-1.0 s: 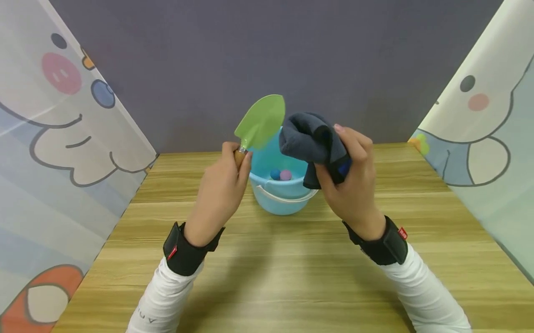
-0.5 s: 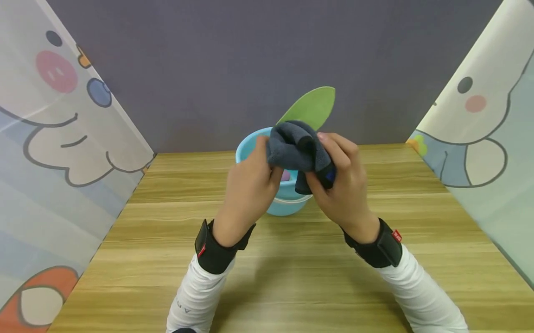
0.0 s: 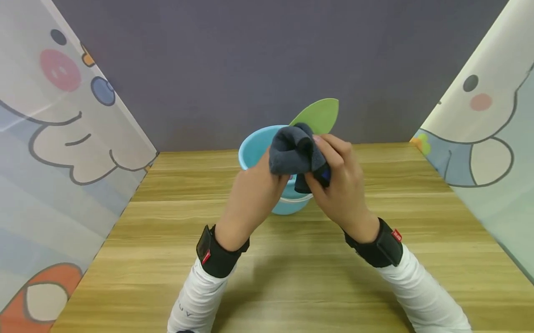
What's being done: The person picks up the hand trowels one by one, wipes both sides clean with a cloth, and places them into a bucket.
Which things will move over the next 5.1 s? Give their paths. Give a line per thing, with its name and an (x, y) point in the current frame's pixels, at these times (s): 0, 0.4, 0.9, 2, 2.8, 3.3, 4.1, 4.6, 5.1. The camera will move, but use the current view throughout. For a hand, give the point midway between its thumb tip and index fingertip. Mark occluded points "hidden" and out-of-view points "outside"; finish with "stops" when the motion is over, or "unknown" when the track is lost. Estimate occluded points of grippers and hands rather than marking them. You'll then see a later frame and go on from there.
green hand trowel: (306, 127) (308, 129) (310, 131) (317, 135) (303, 155) (298, 153) (289, 138) (278, 127) (278, 127)
dark blue-grey cloth: (299, 154) (299, 155) (302, 155) (312, 151) (328, 142) (335, 137) (352, 124) (344, 132) (314, 153)
left hand: (286, 161) (285, 167) (285, 170) (285, 173) (288, 172) (282, 175) (276, 157) (269, 150) (272, 151)
right hand: (311, 151) (313, 152) (315, 149) (328, 145) (345, 133) (351, 127) (367, 118) (358, 128) (330, 149)

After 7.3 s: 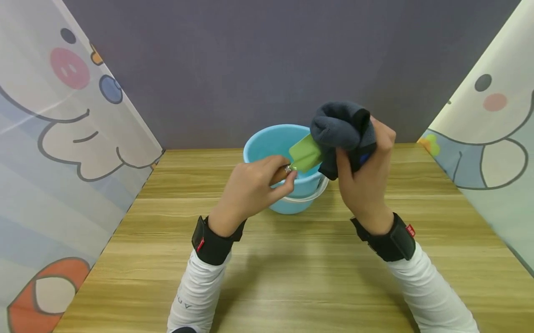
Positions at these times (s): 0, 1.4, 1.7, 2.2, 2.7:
dark blue-grey cloth: (343, 135) (349, 127) (348, 127) (368, 124) hidden
left hand: (287, 174) (279, 166) stops
right hand: (358, 128) (361, 121) (361, 121) (383, 114) unknown

